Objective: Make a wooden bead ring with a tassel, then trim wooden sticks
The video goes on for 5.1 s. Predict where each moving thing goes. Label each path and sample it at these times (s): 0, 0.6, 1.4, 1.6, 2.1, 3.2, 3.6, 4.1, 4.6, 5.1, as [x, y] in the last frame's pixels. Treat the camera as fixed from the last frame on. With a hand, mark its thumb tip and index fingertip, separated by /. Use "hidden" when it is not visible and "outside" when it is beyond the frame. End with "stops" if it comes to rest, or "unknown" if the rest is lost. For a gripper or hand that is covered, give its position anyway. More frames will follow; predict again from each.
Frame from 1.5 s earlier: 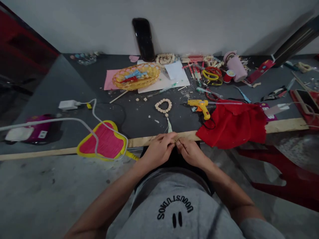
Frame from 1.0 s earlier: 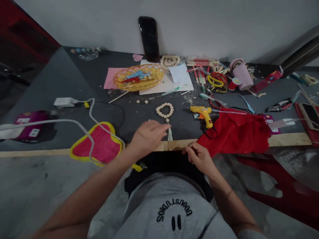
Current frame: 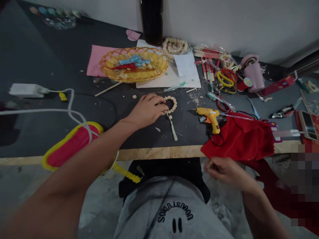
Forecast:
left hand: [164, 112]/[167, 111] [168, 116]/[171, 118] [165, 114]/[171, 115] [167, 114]/[170, 117] [163, 118]/[163, 118] [166, 117]/[170, 116] [167, 117]/[169, 118] [168, 117]/[169, 118] [166, 116]/[169, 114] [166, 115]/[169, 118]
right hand: [209, 169]/[209, 173] [184, 119]/[183, 120] [169, 120]/[169, 119] [169, 120]/[170, 119] [171, 129]/[174, 130] [171, 131]/[174, 134] [170, 135]/[176, 137] [170, 124]/[173, 124] [170, 122]/[174, 120] [172, 120]/[173, 121]

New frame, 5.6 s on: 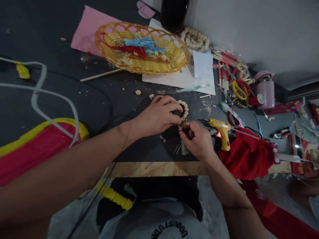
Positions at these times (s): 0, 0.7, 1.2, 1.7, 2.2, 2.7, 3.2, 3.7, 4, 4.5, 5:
wooden bead ring with pale green tassel: [182, 114] [183, 113] [183, 114] [183, 116] [183, 117] [182, 118] [182, 118] [180, 116] [178, 117] [192, 109] [227, 85]
left hand: [176, 121]/[178, 126] [178, 125]/[179, 124] [178, 124]/[178, 127] [181, 125]/[178, 127] [178, 127]/[181, 122] [164, 138]/[171, 139] [172, 160]/[166, 161] [173, 106]/[170, 102] [173, 106]/[171, 106] [190, 96]/[188, 94] [213, 82]/[201, 82]
right hand: [183, 131]/[183, 129] [184, 131]/[180, 132] [184, 136]/[181, 132] [183, 168]/[181, 172] [197, 170]/[194, 172] [204, 168]/[196, 169] [203, 165]/[201, 173] [206, 150]/[199, 148] [206, 116]/[201, 112] [199, 100]/[196, 90] [237, 78]/[231, 71]

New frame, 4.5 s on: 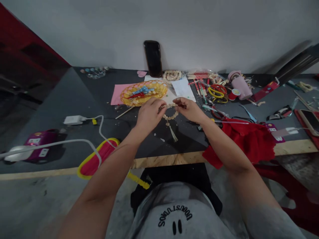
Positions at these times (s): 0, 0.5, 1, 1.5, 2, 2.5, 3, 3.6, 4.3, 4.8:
wooden bead ring with pale green tassel: [170, 114] [174, 96] [173, 100] [172, 116] [174, 113] [175, 109] [176, 109] [175, 119] [173, 124] [172, 123]
left hand: [166, 108]/[166, 107] [165, 98]/[168, 99] [175, 116]/[174, 113] [178, 128]/[176, 126] [179, 131]/[176, 123] [176, 118]/[174, 117] [176, 118]/[173, 119] [177, 140]/[169, 131] [172, 155]/[174, 150] [175, 150]/[175, 139]
right hand: [175, 108]/[172, 103] [178, 92]/[179, 88] [178, 95]/[179, 92] [175, 108]/[176, 105] [178, 107]/[179, 103] [181, 103]/[180, 99] [181, 102]/[181, 99] [178, 113]/[178, 110] [177, 115]/[175, 113] [176, 133]/[174, 131]

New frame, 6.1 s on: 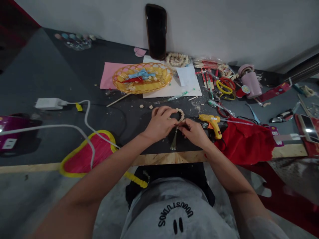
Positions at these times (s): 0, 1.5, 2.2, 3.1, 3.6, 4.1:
wooden bead ring with pale green tassel: [178, 119] [175, 120] [176, 120] [196, 62] [197, 112] [188, 122]
left hand: [174, 123]/[176, 126] [170, 143]/[170, 147] [174, 111]/[174, 111] [182, 50]/[179, 46] [185, 100]/[183, 96] [184, 114]/[185, 111]
right hand: [180, 128]/[179, 127] [181, 140]/[176, 138] [185, 156]/[185, 155] [199, 136]/[193, 141] [187, 137]/[194, 109] [182, 149]/[174, 144]

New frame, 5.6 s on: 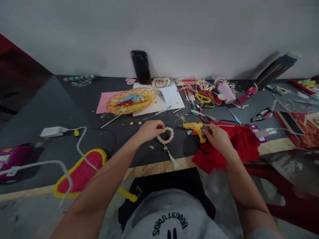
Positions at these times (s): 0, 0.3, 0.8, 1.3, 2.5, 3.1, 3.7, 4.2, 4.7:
yellow hot glue gun: [195, 128] [194, 127] [202, 114] stops
left hand: [164, 130]/[164, 130] [164, 128]/[163, 128] [161, 122]/[160, 121] [151, 123]/[151, 121] [157, 102]/[157, 107] [164, 109]/[167, 112] [173, 112]/[169, 110] [177, 110]/[176, 109] [175, 114]/[176, 114]
right hand: [203, 130]/[204, 129] [198, 135]/[201, 131] [205, 120]/[206, 119] [208, 127]/[206, 124] [217, 87]/[216, 87] [216, 83]/[218, 83] [217, 105]/[217, 106] [226, 98]/[226, 98] unknown

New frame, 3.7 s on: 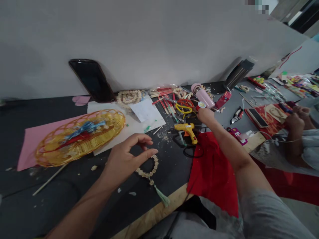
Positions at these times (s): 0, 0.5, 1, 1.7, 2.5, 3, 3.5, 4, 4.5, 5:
spool of red thread: [200, 106] [204, 112] stops
left hand: [156, 148]/[150, 143] [161, 145]/[158, 139] [159, 150]/[160, 145] [158, 145]/[160, 142] [162, 145]/[163, 143] [161, 147]/[162, 146] [162, 143]/[161, 138] [158, 140]/[158, 145] [124, 167]/[122, 173] [136, 167]/[133, 171]
right hand: [200, 114]/[200, 114] [208, 107]/[207, 107] unknown

